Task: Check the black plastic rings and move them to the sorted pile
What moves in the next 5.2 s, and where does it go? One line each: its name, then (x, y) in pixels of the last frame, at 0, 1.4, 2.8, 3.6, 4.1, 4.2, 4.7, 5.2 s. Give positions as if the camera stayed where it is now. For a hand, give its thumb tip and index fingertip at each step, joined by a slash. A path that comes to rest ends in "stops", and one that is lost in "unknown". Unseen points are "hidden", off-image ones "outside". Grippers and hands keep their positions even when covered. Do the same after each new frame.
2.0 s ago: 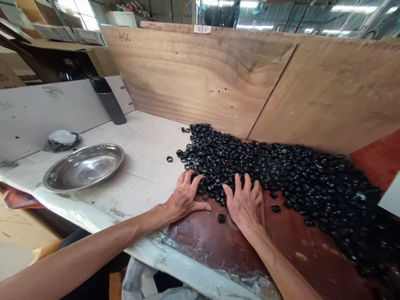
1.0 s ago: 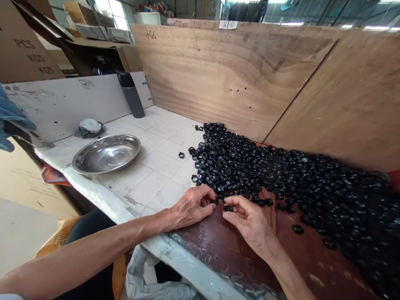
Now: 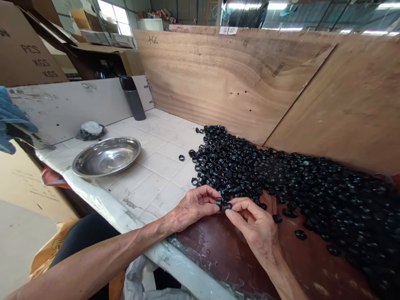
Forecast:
black plastic ring: (226, 205) (222, 208) (220, 206) (198, 236) (194, 239) stops
black plastic ring: hidden hidden hidden hidden (227, 207) (229, 209) (219, 208) (222, 208)
left hand: (222, 209)/(220, 199) (223, 215)/(223, 206) (222, 212)/(221, 203) (207, 239)/(209, 228) (211, 202)/(212, 204) (211, 203)/(213, 204) (212, 213)/(218, 201) (218, 214)/(223, 204)
right hand: (228, 210)/(232, 216) (228, 210)/(224, 205) (224, 214)/(225, 219) (221, 219)/(222, 220) (229, 211)/(224, 207) (230, 210)/(226, 207) (224, 212)/(218, 205) (228, 210)/(224, 207)

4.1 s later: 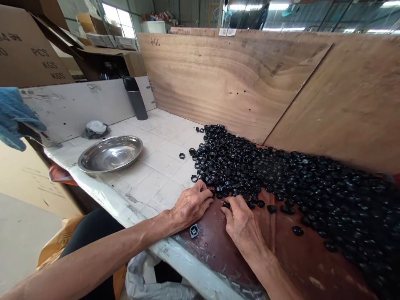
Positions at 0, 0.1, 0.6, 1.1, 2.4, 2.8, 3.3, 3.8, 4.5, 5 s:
black plastic ring: (226, 204) (227, 206) (217, 204) (220, 203) (219, 202) (219, 204) (218, 207) (199, 224) (199, 236) (199, 236)
left hand: (210, 199)/(211, 201) (210, 199)/(212, 200) (211, 209)/(216, 197) (216, 209)/(220, 199) (216, 205)/(222, 197) (217, 208)/(219, 200) (216, 212)/(218, 204) (208, 230)/(206, 228) (209, 209)/(211, 203) (208, 206)/(217, 200)
right hand: (227, 207)/(223, 203) (229, 206)/(224, 204) (222, 207)/(216, 201) (225, 204)/(221, 202) (220, 208)/(221, 215) (223, 207)/(220, 204) (221, 206)/(221, 204) (233, 200)/(238, 212) (246, 208)/(253, 212) (225, 209)/(225, 203)

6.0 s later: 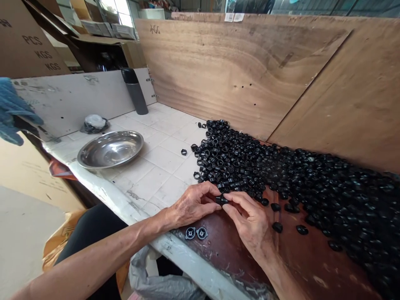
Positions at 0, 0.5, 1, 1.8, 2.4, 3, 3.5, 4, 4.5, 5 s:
black plastic ring: (221, 200) (220, 201) (218, 198) (218, 202) (197, 224) stops
black plastic ring: hidden hidden hidden hidden (222, 196) (217, 202) (219, 200) (221, 201) stops
left hand: (220, 208)/(220, 198) (222, 209)/(225, 200) (222, 205)/(222, 199) (221, 208)/(221, 202) (202, 192)/(205, 189) (212, 204)/(221, 199) (216, 207)/(220, 195) (217, 207)/(224, 198) (218, 209)/(223, 200) (218, 210)/(225, 202)
right hand: (228, 203)/(223, 198) (227, 206)/(225, 200) (229, 204)/(223, 199) (222, 205)/(222, 202) (224, 206)/(219, 198) (224, 206)/(216, 198) (224, 203)/(221, 198) (228, 204)/(226, 196) (222, 209)/(223, 205) (227, 202)/(229, 217)

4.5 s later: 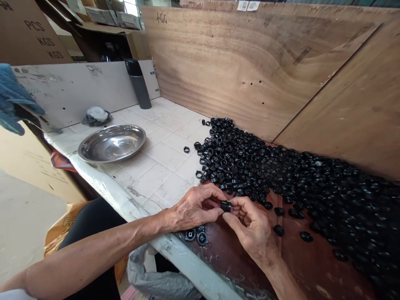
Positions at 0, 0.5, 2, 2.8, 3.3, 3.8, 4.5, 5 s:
black plastic ring: (226, 206) (225, 207) (225, 207) (220, 214) (232, 264) stops
black plastic ring: hidden hidden hidden hidden (237, 199) (234, 207) (229, 200) (233, 201)
left hand: (221, 212)/(227, 203) (221, 213)/(229, 205) (220, 214)/(228, 206) (210, 219)/(222, 216) (222, 192)/(227, 185) (221, 203)/(227, 193) (224, 205)/(229, 193) (233, 207)/(235, 200)
right hand: (226, 212)/(227, 208) (231, 205)/(232, 220) (231, 205)/(227, 219) (220, 214)/(224, 227) (240, 202)/(234, 194) (230, 208)/(232, 207) (233, 203)/(232, 200) (238, 203)/(236, 198)

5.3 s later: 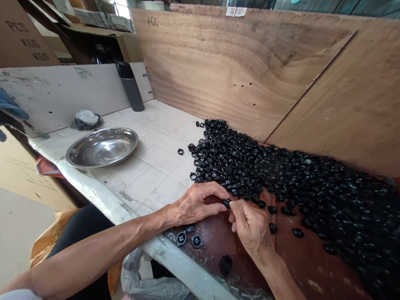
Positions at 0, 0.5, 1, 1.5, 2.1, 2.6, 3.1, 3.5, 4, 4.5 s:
black plastic ring: (227, 203) (225, 199) (228, 202) (226, 198) (226, 200) (226, 204) (229, 211) (212, 236) (173, 192) (147, 162)
left hand: (227, 209)/(229, 202) (227, 205)/(226, 198) (226, 206)/(231, 199) (229, 202)/(228, 196) (228, 204)/(227, 198) (229, 206)/(228, 199) (224, 213)/(231, 210) (217, 246)/(228, 231) (173, 202)/(176, 207) (224, 204)/(226, 197)
right hand: (232, 203)/(230, 217) (229, 206)/(228, 204) (234, 199)/(227, 209) (231, 203)/(228, 210) (228, 204)/(228, 203) (229, 201)/(227, 207) (228, 203)/(227, 213) (231, 200)/(234, 215) (232, 205)/(227, 198) (245, 202)/(239, 190)

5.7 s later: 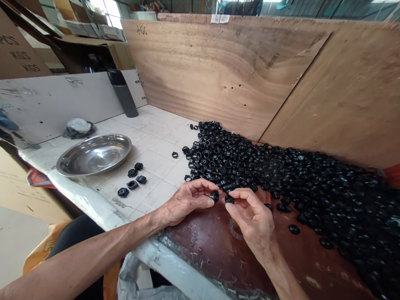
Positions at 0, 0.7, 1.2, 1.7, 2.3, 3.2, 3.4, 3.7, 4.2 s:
black plastic ring: (229, 199) (220, 201) (220, 202) (218, 205) (218, 200) (216, 208) (218, 212) (207, 258) (207, 258)
left hand: (216, 203)/(218, 191) (217, 206)/(219, 192) (219, 208)/(221, 198) (220, 210)/(222, 201) (220, 205)/(221, 196) (218, 209)/(223, 205) (218, 217)/(224, 216) (211, 202)/(194, 199) (209, 198)/(210, 192)
right hand: (228, 203)/(229, 197) (223, 206)/(224, 202) (224, 205)/(222, 201) (226, 201)/(221, 209) (226, 201)/(223, 204) (220, 204)/(223, 222) (223, 207)/(228, 229) (264, 229)/(277, 223) (240, 202)/(242, 206)

